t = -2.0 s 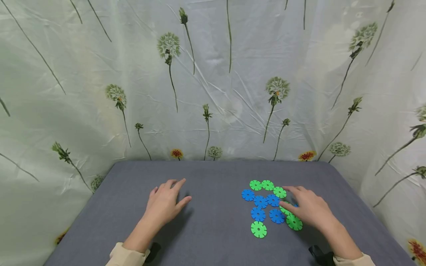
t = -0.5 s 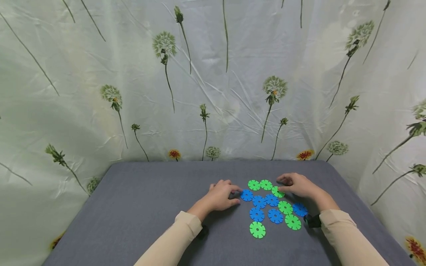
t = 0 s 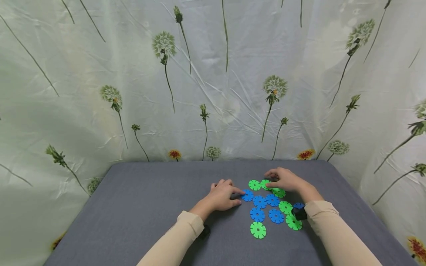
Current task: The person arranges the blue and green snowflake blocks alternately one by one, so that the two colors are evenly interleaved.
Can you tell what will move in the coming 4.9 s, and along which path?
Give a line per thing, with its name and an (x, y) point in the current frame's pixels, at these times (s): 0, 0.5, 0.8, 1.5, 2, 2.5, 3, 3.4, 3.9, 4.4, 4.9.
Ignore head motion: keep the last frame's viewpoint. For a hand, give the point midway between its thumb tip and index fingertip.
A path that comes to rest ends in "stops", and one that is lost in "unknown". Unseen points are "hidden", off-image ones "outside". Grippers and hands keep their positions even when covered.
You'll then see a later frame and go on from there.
blue snowflake block: (247, 195) (244, 195) (241, 196) (239, 196) (238, 197) (238, 195) (235, 194) (235, 194) (225, 190) (182, 177) (143, 180)
left hand: (242, 200) (240, 200) (237, 200) (238, 198) (238, 199) (237, 198) (237, 197) (236, 198) (226, 193) (182, 180) (142, 183)
right hand: (264, 184) (256, 185) (257, 186) (254, 186) (254, 187) (253, 186) (249, 188) stops

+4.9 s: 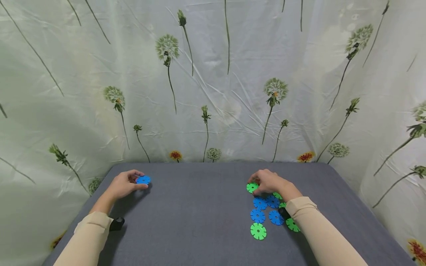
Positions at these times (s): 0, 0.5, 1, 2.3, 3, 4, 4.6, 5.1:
blue snowflake block: (144, 180) (136, 190) (135, 190) (137, 191) stops
green snowflake block: (252, 188) (252, 188) (252, 188) (238, 180) (192, 183) (161, 192) (159, 193) (157, 193)
left hand: (143, 183) (135, 191) stops
right hand: (249, 191) (249, 191) (249, 191) (234, 183) (187, 186) (156, 194) stops

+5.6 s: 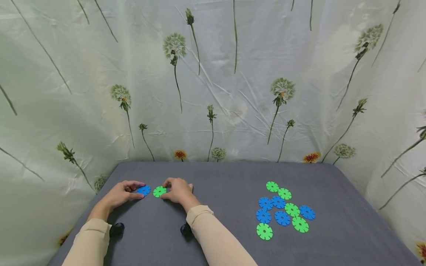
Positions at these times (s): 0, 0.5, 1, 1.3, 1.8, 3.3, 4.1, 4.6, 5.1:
left hand: (141, 192) (141, 191) (141, 191) (141, 192) (142, 191) (144, 191) (158, 191) stops
right hand: (159, 193) (158, 193) (159, 193) (159, 193) (159, 194) (160, 194) (177, 190) (204, 191) (237, 205)

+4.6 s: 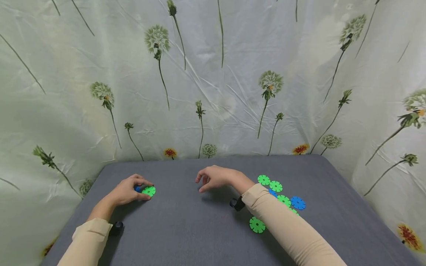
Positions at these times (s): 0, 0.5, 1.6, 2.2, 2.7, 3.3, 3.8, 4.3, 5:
blue snowflake block: (256, 210) (256, 210) (256, 210) (253, 209) (253, 209) (251, 208) (248, 207) (235, 198) (194, 188)
right hand: (195, 190) (230, 201) (255, 214) (252, 213) (254, 211) (249, 212) (247, 212) (233, 202) (192, 192)

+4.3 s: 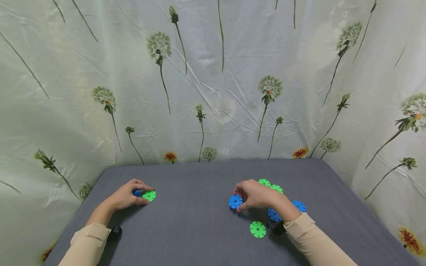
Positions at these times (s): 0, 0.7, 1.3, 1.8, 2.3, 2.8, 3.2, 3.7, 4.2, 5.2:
blue snowflake block: (236, 202) (195, 191) (174, 194) (168, 195) (167, 195) stops
right hand: (234, 206) (192, 195) (171, 197) (164, 198) stops

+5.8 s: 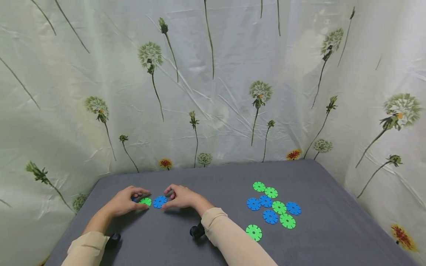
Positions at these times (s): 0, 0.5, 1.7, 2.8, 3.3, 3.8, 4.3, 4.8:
left hand: (146, 202) (155, 202) (158, 203) stops
right hand: (160, 202) (177, 204) (226, 220) (246, 232) stops

